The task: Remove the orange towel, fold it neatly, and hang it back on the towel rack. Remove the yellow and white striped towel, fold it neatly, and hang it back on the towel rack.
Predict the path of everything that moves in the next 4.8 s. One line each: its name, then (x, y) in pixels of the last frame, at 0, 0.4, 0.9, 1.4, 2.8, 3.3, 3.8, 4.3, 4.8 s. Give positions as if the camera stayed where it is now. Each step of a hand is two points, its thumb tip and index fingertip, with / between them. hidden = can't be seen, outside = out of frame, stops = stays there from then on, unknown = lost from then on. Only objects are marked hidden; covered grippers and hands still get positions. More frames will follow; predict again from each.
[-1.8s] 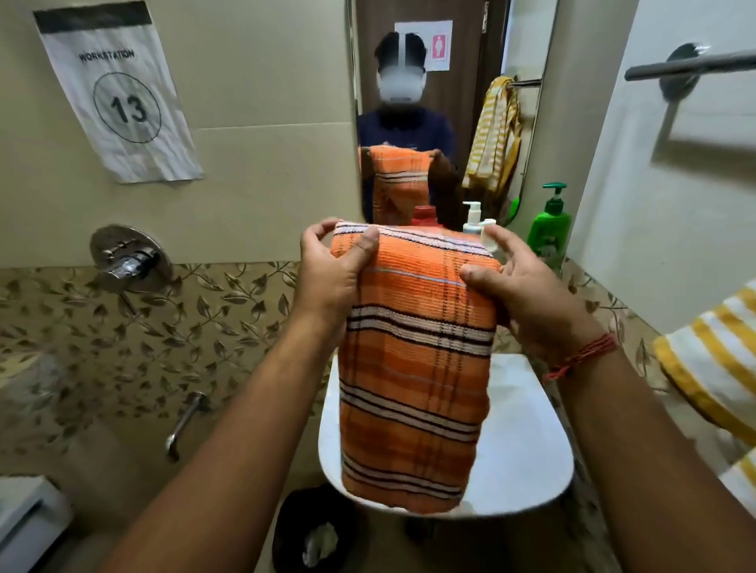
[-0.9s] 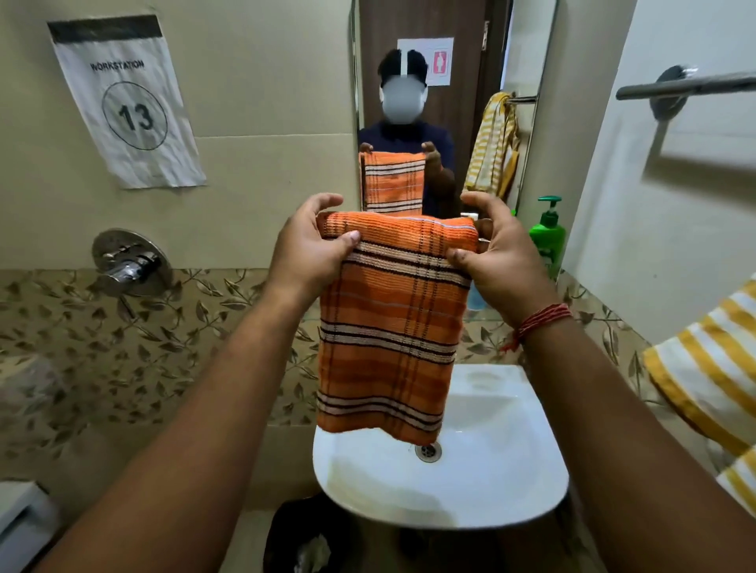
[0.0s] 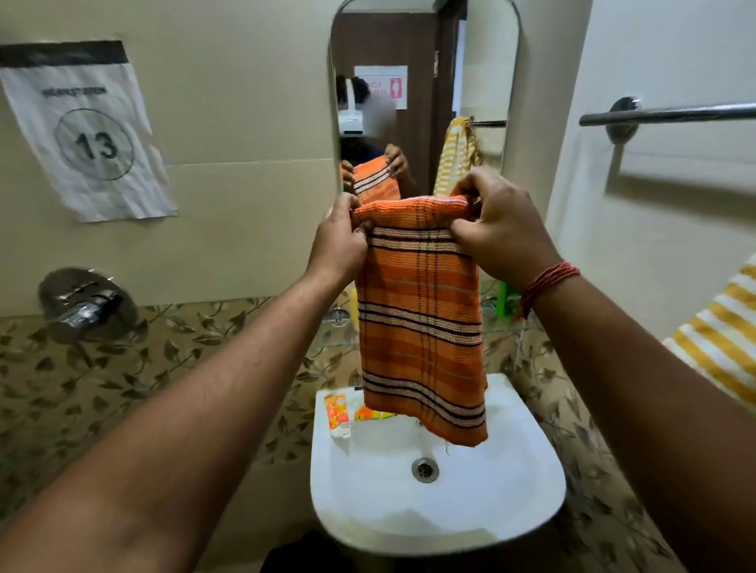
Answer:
orange plaid towel: (421, 317) (503, 248) (646, 149) (647, 166) (619, 178) (622, 171) (639, 165) stops
yellow and white striped towel: (723, 343) (723, 343) (723, 343) (723, 343) (723, 343) (723, 343) (723, 343) outside (681, 360)
left hand: (365, 219)/(367, 209) (479, 126)/(482, 124) (608, 44)/(612, 31) (676, 56)/(653, 92) (651, 77)/(635, 116) (647, 86)/(644, 115) outside outside (631, 343)/(636, 307)
right hand: (453, 216)/(454, 203) (575, 113)/(567, 90) outside outside (625, 144)/(677, 97) (653, 136)/(708, 85) outside outside (673, 395)/(708, 325)

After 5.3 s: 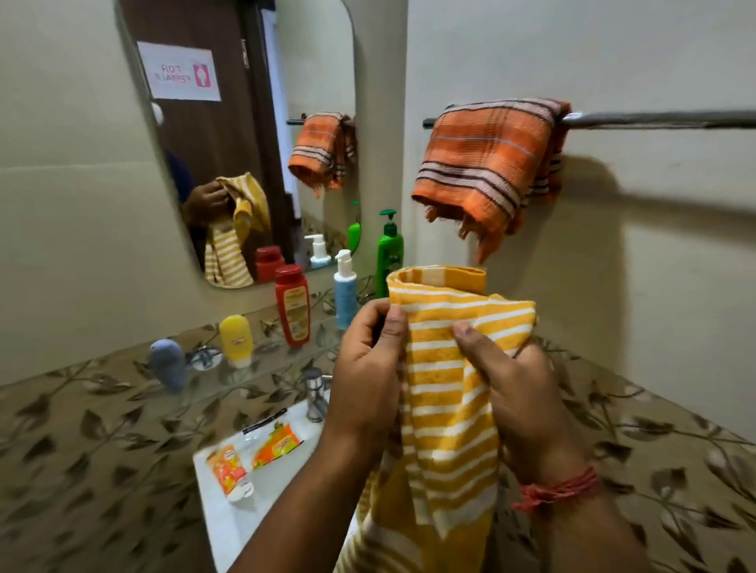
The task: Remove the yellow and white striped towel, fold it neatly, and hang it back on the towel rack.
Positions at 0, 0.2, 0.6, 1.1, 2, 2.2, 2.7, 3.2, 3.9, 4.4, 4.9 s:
yellow and white striped towel: (446, 419) (421, 428) (413, 446) (388, 512) (379, 463) (391, 474) (408, 449) (426, 482) (406, 448) (405, 415) (365, 410)
left hand: (395, 306)/(418, 305) (380, 331)/(382, 324) (359, 361)/(369, 352) (363, 379)/(384, 380) (161, 416)/(205, 408) (149, 383)/(198, 388) (390, 331)/(365, 367) (376, 308)/(392, 329) (363, 324)/(359, 322) (320, 350)/(302, 378) (112, 235)/(156, 217)
right hand: (458, 321)/(451, 318) (429, 337)/(424, 333) (431, 350)/(406, 353) (378, 389)/(399, 388) (463, 298)/(463, 296) (472, 281)/(470, 284) (428, 273)/(429, 288) (380, 349)/(350, 295) (392, 299)/(374, 262) (422, 256)/(415, 264) (393, 290)/(378, 294)

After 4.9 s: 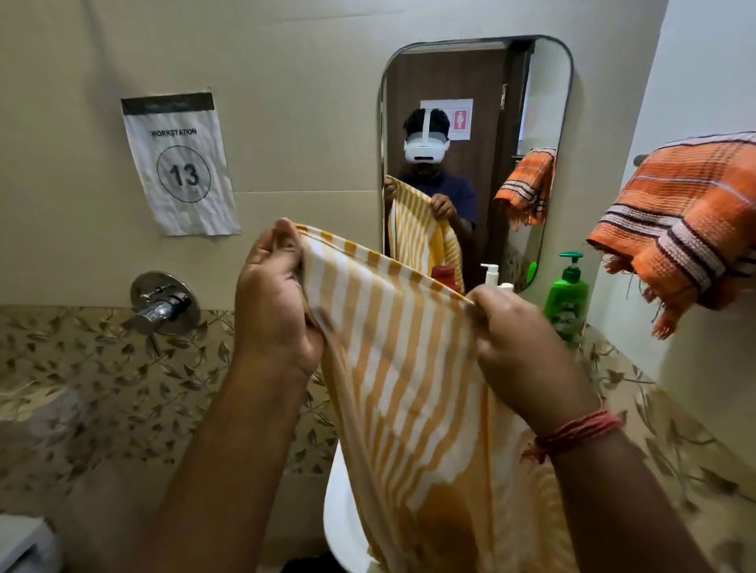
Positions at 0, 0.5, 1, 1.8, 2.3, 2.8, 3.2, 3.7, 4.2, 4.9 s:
yellow and white striped towel: (425, 413) (437, 441) (413, 417) (416, 421) (436, 453) (418, 438) (417, 451) (408, 427) (392, 423) (392, 437)
left hand: (288, 232)/(304, 225) (432, 305)/(431, 284) (322, 244)/(336, 253) (329, 269)/(346, 282) (437, 326)/(440, 309) (336, 287)/(334, 289) (428, 322)/(422, 329) (330, 270)/(324, 269) (361, 289)/(364, 302) (385, 288)/(398, 282)
right hand: (478, 318)/(462, 318) (434, 281)/(427, 289) (486, 345)/(477, 341) (457, 324)/(458, 339) (426, 308)/(425, 317) (475, 320)/(472, 332) (415, 324)/(423, 329) (507, 320)/(481, 300) (464, 331)/(456, 325) (429, 334)/(412, 310)

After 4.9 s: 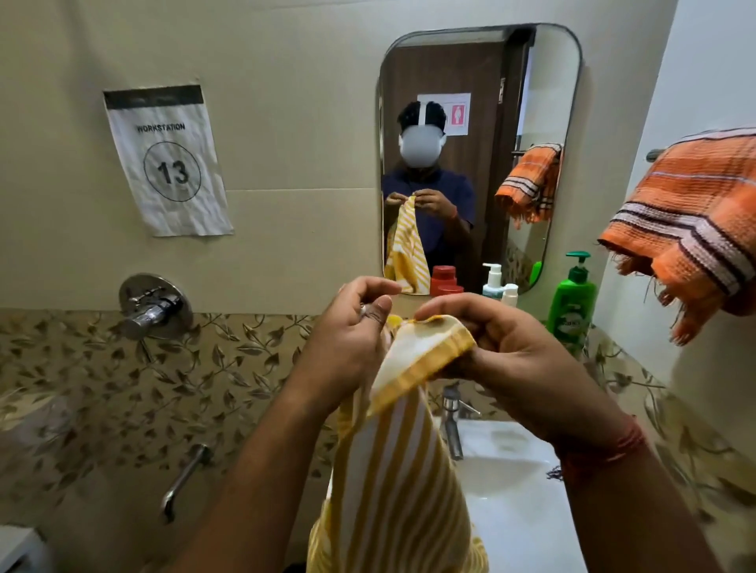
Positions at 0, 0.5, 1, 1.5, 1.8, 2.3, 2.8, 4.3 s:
yellow and white striped towel: (399, 461) (407, 460) (409, 459) (414, 457) (415, 453) (399, 445) (397, 441) (376, 448)
left hand: (388, 295)/(402, 289) (412, 318)/(407, 285) (383, 310)/(377, 291) (384, 303)/(403, 298) (397, 308)/(405, 299) (384, 299)/(396, 287) (365, 290)/(374, 271) (339, 293)/(348, 277)
right hand: (439, 349)/(419, 321) (412, 334)/(414, 343) (401, 323)/(411, 335) (402, 311)/(410, 310) (399, 317)/(412, 319) (388, 351)/(391, 355) (380, 356)/(379, 370) (362, 359)/(365, 375)

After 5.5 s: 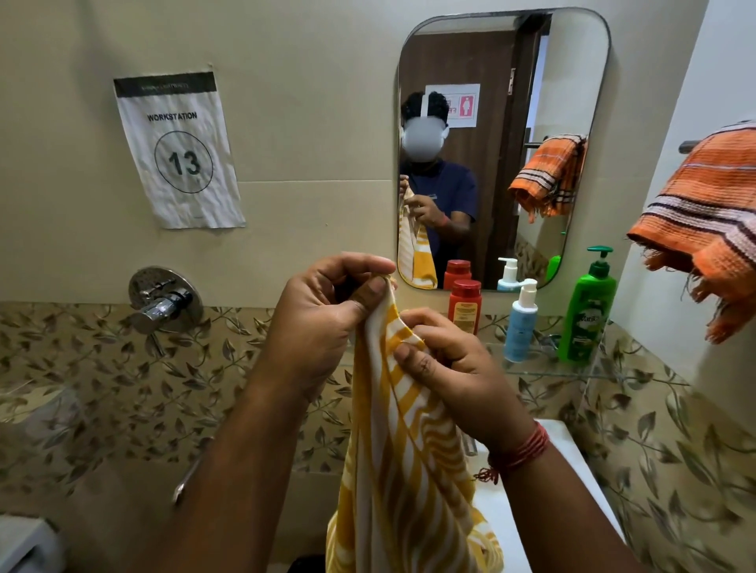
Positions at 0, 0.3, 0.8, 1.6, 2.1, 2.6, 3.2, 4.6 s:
yellow and white striped towel: (408, 449) (410, 447) (404, 441) (408, 442) (433, 462) (422, 446) (424, 448) (420, 506)
left hand: (384, 280)/(392, 264) (391, 286)/(399, 268) (389, 288)/(400, 272) (304, 269)/(330, 252) (441, 317)/(438, 315) (394, 297)/(400, 301) (335, 270)/(327, 269) (339, 337)/(349, 343)
right hand: (399, 345)/(379, 350) (400, 332)/(381, 337) (404, 349)/(378, 359) (449, 334)/(448, 353) (433, 314)/(437, 328) (459, 366)/(439, 386) (470, 343)/(466, 374) (515, 444)/(523, 467)

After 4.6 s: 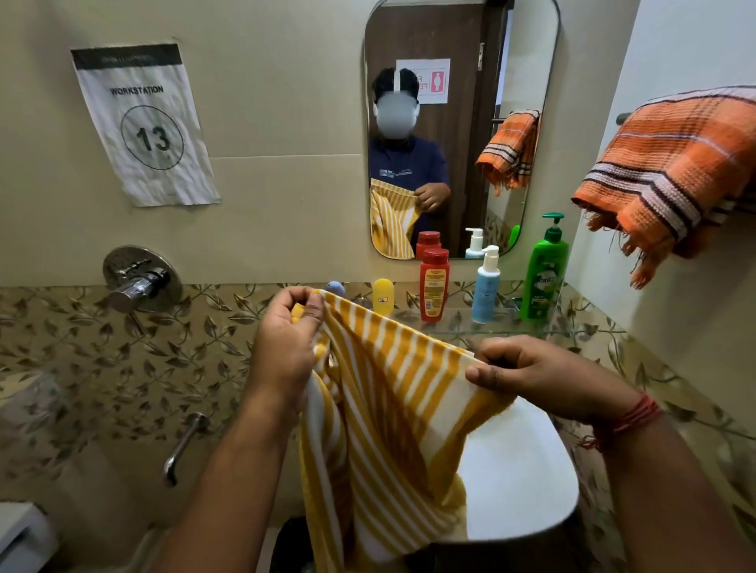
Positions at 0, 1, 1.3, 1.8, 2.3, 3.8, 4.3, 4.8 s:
yellow and white striped towel: (390, 425) (427, 510) (410, 535) outside (418, 567) (409, 454) (367, 413) (356, 407)
left hand: (316, 293)/(325, 297) (356, 292)/(382, 305) (390, 352)/(399, 347) (382, 395)/(386, 389) (402, 420)/(409, 395) (402, 331)/(401, 324) (291, 270)/(287, 269) (235, 278)/(224, 270)
right hand: (466, 369)/(474, 389) (412, 343)/(396, 333) (402, 371)/(400, 363) (384, 416)/(387, 412) (404, 404)/(406, 396) (406, 331)/(412, 327) (414, 403)/(416, 407) (447, 387)/(470, 403)

